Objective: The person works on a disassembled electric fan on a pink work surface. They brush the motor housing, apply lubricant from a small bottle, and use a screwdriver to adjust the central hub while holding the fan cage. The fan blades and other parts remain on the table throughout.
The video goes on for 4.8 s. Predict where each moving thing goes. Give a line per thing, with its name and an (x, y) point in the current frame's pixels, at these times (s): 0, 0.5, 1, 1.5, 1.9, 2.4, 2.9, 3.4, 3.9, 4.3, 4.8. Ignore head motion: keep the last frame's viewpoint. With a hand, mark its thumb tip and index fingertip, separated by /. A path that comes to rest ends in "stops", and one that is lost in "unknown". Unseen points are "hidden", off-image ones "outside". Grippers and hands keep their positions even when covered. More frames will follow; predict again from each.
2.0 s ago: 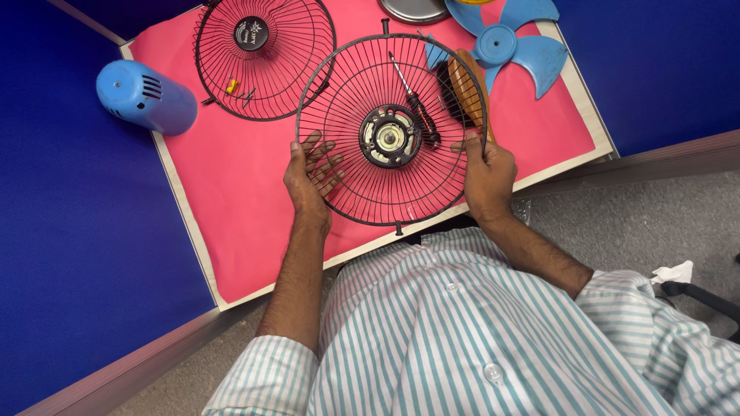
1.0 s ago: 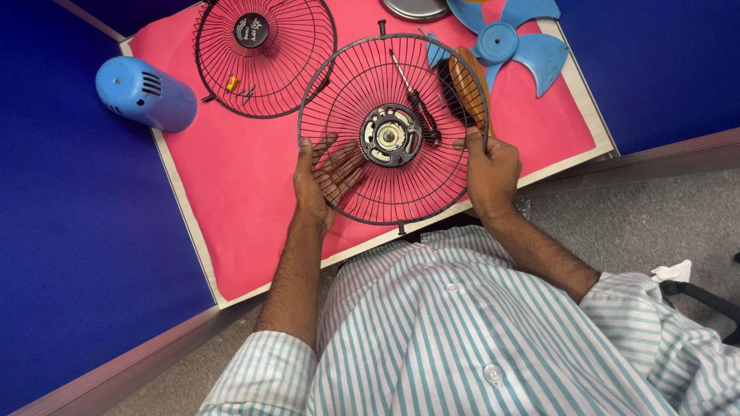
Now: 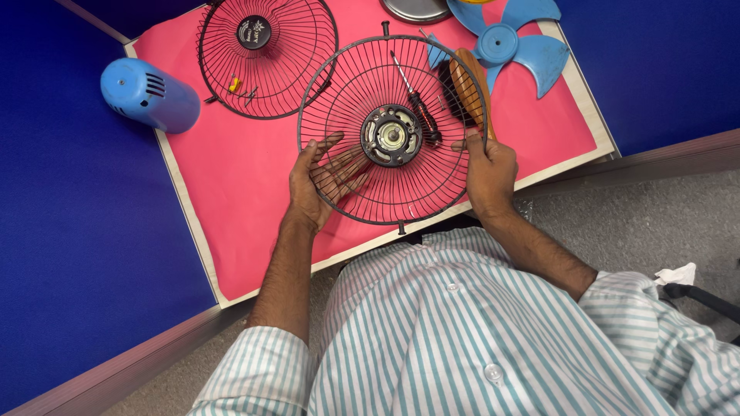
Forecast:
left hand: (310, 140)/(340, 136) (347, 144)/(326, 111) (396, 154)/(389, 126) (396, 139)/(387, 130) (394, 140)/(384, 128) (397, 147)/(383, 129) (390, 138)/(380, 130) (390, 137)/(381, 128) (388, 140)/(380, 126) (391, 143)/(390, 124) (404, 154)/(387, 127)

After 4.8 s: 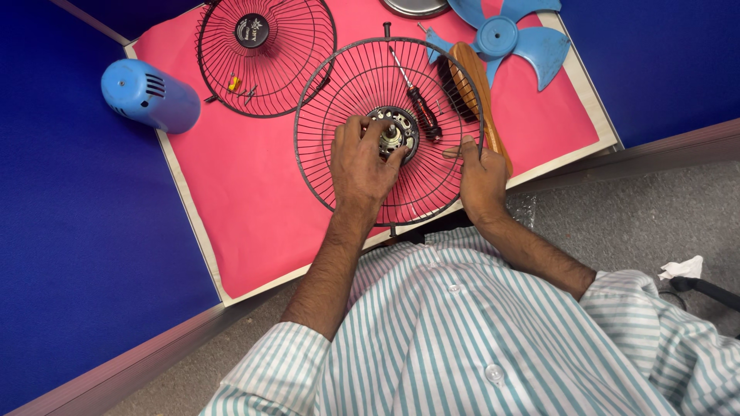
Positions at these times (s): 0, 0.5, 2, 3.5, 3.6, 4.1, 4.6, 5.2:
black wire rear fan cage with open hub: (388, 135) (389, 134) (392, 131) (391, 133) (391, 134) (394, 135) (393, 129) (406, 135)
left hand: (405, 153)/(388, 126) (406, 153)/(391, 123) (405, 128)/(396, 118) (377, 146)/(351, 105) (361, 139)/(345, 101) (306, 127)/(301, 110) (301, 111)/(297, 92) (320, 94)/(322, 76)
right hand: (468, 136)/(447, 153) (468, 135)/(448, 155) (470, 139)/(445, 157) (469, 144)/(444, 163) (468, 144)/(443, 162) (471, 147)/(445, 165) (469, 147)/(443, 165) (491, 142)/(464, 163)

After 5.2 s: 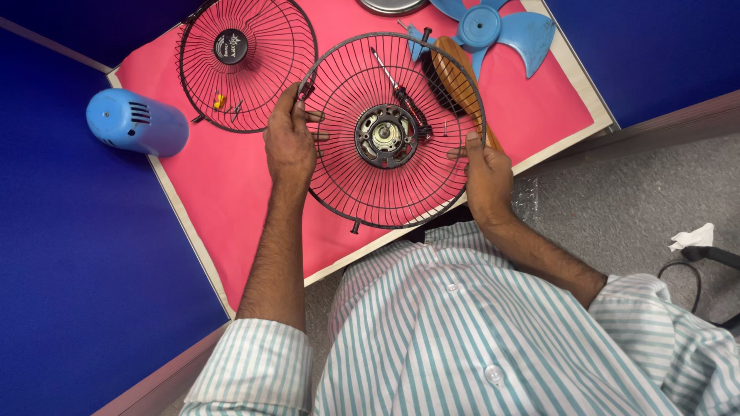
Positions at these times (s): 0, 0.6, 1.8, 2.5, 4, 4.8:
left hand: (298, 103)/(299, 85) (307, 94)/(311, 77) (303, 102)/(303, 84) (292, 105)/(291, 86) (291, 110)/(273, 78) (392, 155)/(366, 110)
right hand: (473, 134)/(450, 157) (473, 133)/(455, 158) (467, 133)/(453, 157) (463, 124)/(447, 148) (450, 129)/(442, 152) (457, 127)/(448, 146)

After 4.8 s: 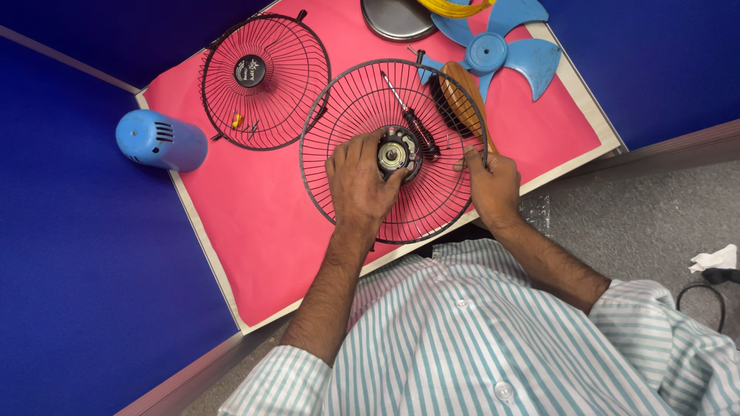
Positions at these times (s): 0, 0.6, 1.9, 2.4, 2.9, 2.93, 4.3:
black wire rear fan cage with open hub: (393, 154) (392, 155) (387, 169) (386, 166) stops
left hand: (406, 175)/(382, 132) (404, 175)/(381, 137) (397, 176)/(379, 149) stops
right hand: (469, 148)/(460, 167) (467, 147)/(459, 168) (385, 177)/(384, 154) (388, 174)/(387, 162) (388, 172)/(383, 161) (387, 172)/(383, 161) (475, 114)/(466, 89)

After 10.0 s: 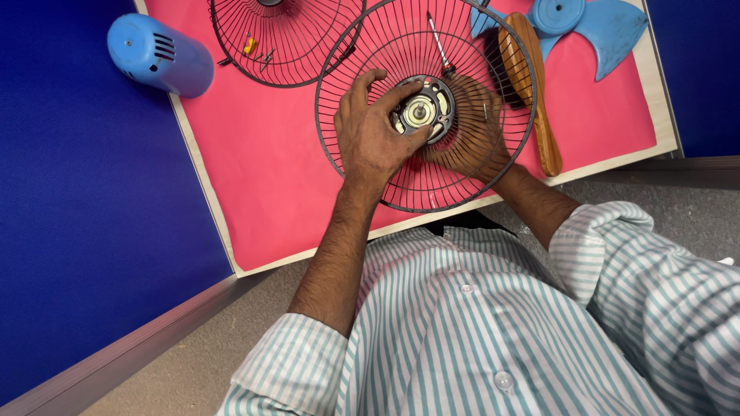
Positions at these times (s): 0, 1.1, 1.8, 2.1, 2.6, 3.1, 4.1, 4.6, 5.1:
left hand: (427, 136)/(415, 86) (425, 137)/(409, 87) (424, 140)/(399, 83) stops
right hand: (419, 161)/(442, 89) (418, 157)/(440, 83) (420, 158)/(442, 85) (413, 153)/(449, 85) (411, 145)/(444, 86) (419, 154)/(440, 81) stops

